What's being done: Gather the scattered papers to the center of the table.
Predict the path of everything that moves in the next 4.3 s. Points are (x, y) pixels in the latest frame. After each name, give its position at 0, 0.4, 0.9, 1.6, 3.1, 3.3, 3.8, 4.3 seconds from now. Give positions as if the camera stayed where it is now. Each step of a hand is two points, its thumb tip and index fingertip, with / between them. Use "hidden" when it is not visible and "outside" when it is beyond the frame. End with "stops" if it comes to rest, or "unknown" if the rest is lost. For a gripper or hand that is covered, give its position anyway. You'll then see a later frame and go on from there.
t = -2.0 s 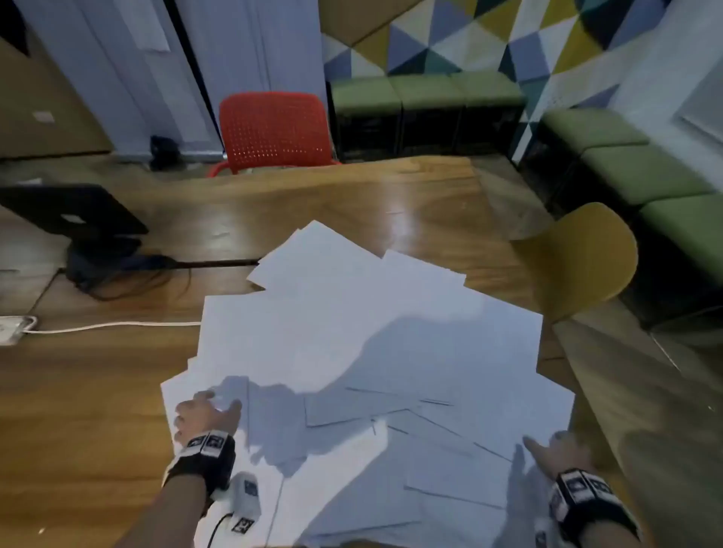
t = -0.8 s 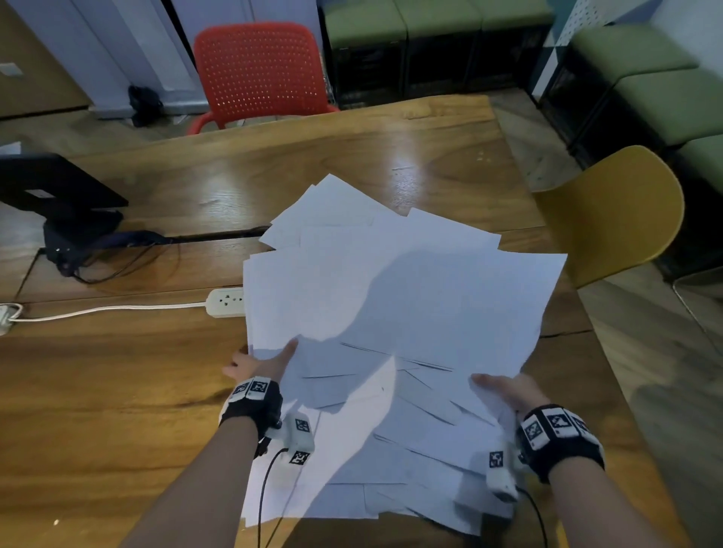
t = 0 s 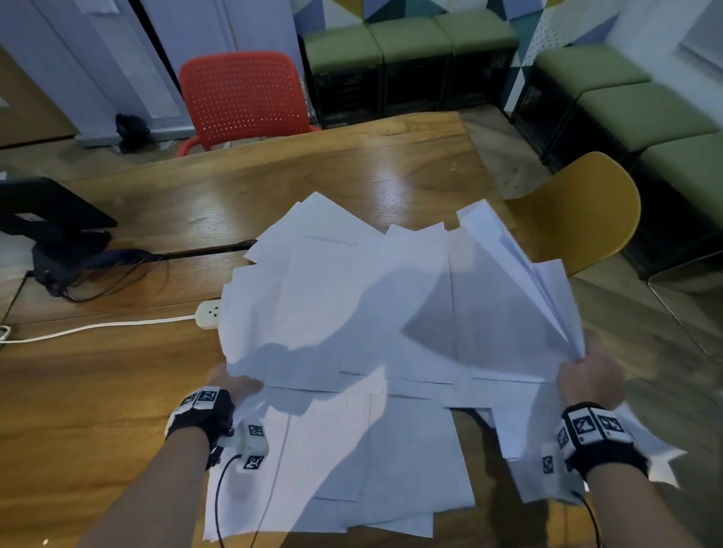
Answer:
stack of white paper sheets: (390, 350) (410, 324) (401, 313) (408, 278) (383, 342) (384, 340) (414, 279) (408, 311)
left hand: (263, 389)/(245, 378) (260, 380)/(234, 365) (262, 373)/(249, 344) (257, 344)/(258, 354) (332, 349)/(299, 340) (330, 347)/(311, 345) (290, 285)/(287, 277) (390, 419)/(394, 379)
right hand: (577, 371)/(571, 350) (608, 336)/(612, 312) (536, 302)/(528, 280) (523, 275)/(511, 251) (478, 360)/(469, 349) (479, 361)/(468, 352) (511, 315)/(512, 306) (502, 308)/(495, 294)

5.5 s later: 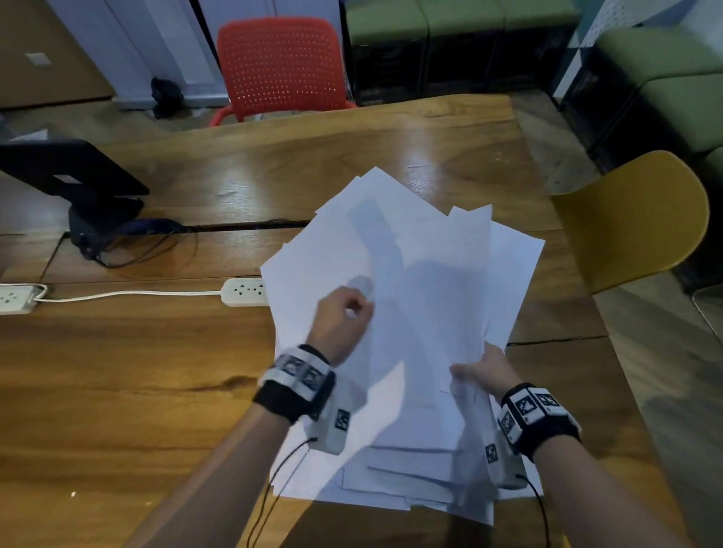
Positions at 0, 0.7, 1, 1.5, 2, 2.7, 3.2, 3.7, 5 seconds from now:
stack of white paper sheets: (401, 345) (401, 338) (408, 332) (405, 345) (413, 346) (418, 351) (407, 340) (398, 348) (400, 349)
left hand: (369, 303)/(366, 314) (314, 322)/(280, 320) (329, 319)/(306, 309) (329, 343)/(323, 339) (324, 349)/(313, 326) (336, 346)/(328, 345) (309, 359)/(310, 348) (341, 320)/(299, 330) (278, 357)/(267, 350)
right hand: (454, 370)/(456, 354) (486, 322)/(504, 322) (483, 310)/(511, 323) (459, 349)/(479, 341) (498, 353)/(500, 353) (540, 337)/(538, 337) (497, 276)/(498, 292) (471, 327)/(494, 328) (532, 334)/(540, 339)

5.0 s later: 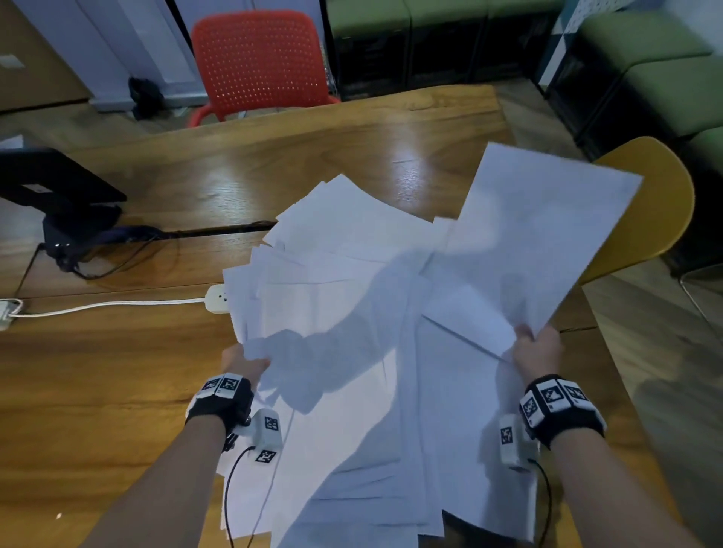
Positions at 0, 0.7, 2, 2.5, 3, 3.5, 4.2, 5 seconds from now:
stack of white paper sheets: (390, 350) (407, 313) (394, 355) (376, 341) (361, 341) (345, 349) (376, 359) (371, 386)
left hand: (266, 364)/(254, 358) (298, 355)/(277, 341) (356, 346)/(335, 351) (315, 368)/(292, 356) (292, 376)/(277, 365) (280, 355)/(270, 363) (295, 364)/(288, 366) (325, 361)/(319, 365)
right hand: (522, 329)/(531, 333) (488, 252)/(489, 248) (422, 353)/(441, 346) (478, 276)/(520, 261) (456, 287)/(488, 267) (440, 285)/(481, 278) (473, 323)/(489, 309) (411, 369)/(451, 369)

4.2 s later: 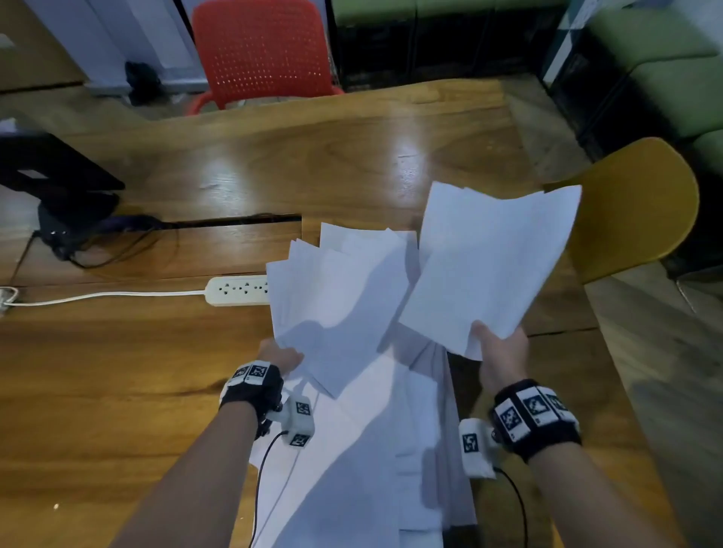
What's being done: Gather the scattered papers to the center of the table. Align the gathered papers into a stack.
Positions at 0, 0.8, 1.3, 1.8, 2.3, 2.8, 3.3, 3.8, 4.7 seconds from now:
stack of white paper sheets: (378, 356) (372, 383) (387, 359) (423, 183) (437, 163) (422, 196) (419, 196) (406, 217) (389, 152)
left hand: (296, 359)/(289, 361) (327, 356)/(321, 360) (337, 359)/(319, 347) (336, 264)/(320, 255) (354, 252)/(332, 243) (338, 255)/(309, 272) (334, 246)/(314, 210) (343, 235)/(322, 216) (311, 212)/(284, 192)
right hand: (477, 322)/(493, 308) (414, 366)/(453, 366) (425, 351)/(473, 335) (463, 255)/(477, 248) (472, 255)/(492, 224) (470, 253)/(492, 222) (481, 256)/(497, 221) (453, 247)/(466, 227) (457, 263)/(460, 255)

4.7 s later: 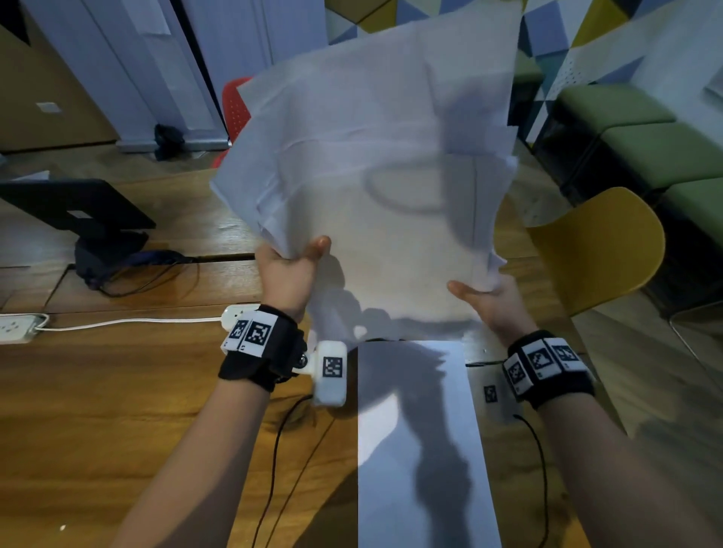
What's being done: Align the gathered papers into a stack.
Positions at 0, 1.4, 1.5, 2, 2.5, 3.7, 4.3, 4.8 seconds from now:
stack of white paper sheets: (390, 192) (402, 237) (407, 246) (425, 242) (409, 259) (419, 242) (408, 257) (398, 248)
left hand: (328, 238)/(306, 222) (352, 266)/(337, 250) (357, 266)/(343, 240) (337, 268)/(342, 256) (350, 279)/(346, 286) (346, 275)/(348, 284) (339, 256)/(341, 235) (347, 240)/(336, 230)
right hand: (449, 284)/(451, 277) (456, 285)/(460, 265) (448, 294)/(452, 267) (462, 266)/(466, 256) (447, 297)/(461, 282) (473, 262)/(486, 248) (458, 289)/(472, 252) (451, 257)/(448, 242)

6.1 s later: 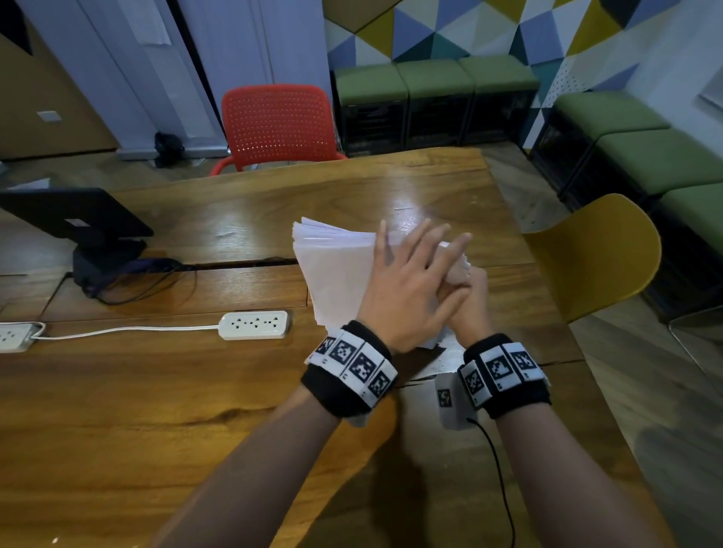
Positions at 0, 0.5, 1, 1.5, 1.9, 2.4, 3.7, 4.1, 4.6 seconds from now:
stack of white paper sheets: (367, 280) (393, 281) (394, 282) (396, 288) (423, 301) (431, 292) (400, 322) (397, 320) (391, 324)
left hand: (465, 288)/(461, 237) (339, 281)/(333, 256) (334, 267)/(341, 248) (382, 258)/(383, 263) (322, 312)/(320, 295) (350, 325)/(333, 286) (312, 261)/(290, 282) (317, 276)/(299, 280) (309, 279)/(284, 280)
right hand: (434, 265)/(429, 273) (434, 263)/(436, 263) (448, 260)/(457, 229) (440, 271)/(448, 250) (494, 285)/(504, 297) (511, 289)/(514, 269) (465, 316)/(474, 302) (464, 314)/(469, 306) (450, 321)/(452, 308)

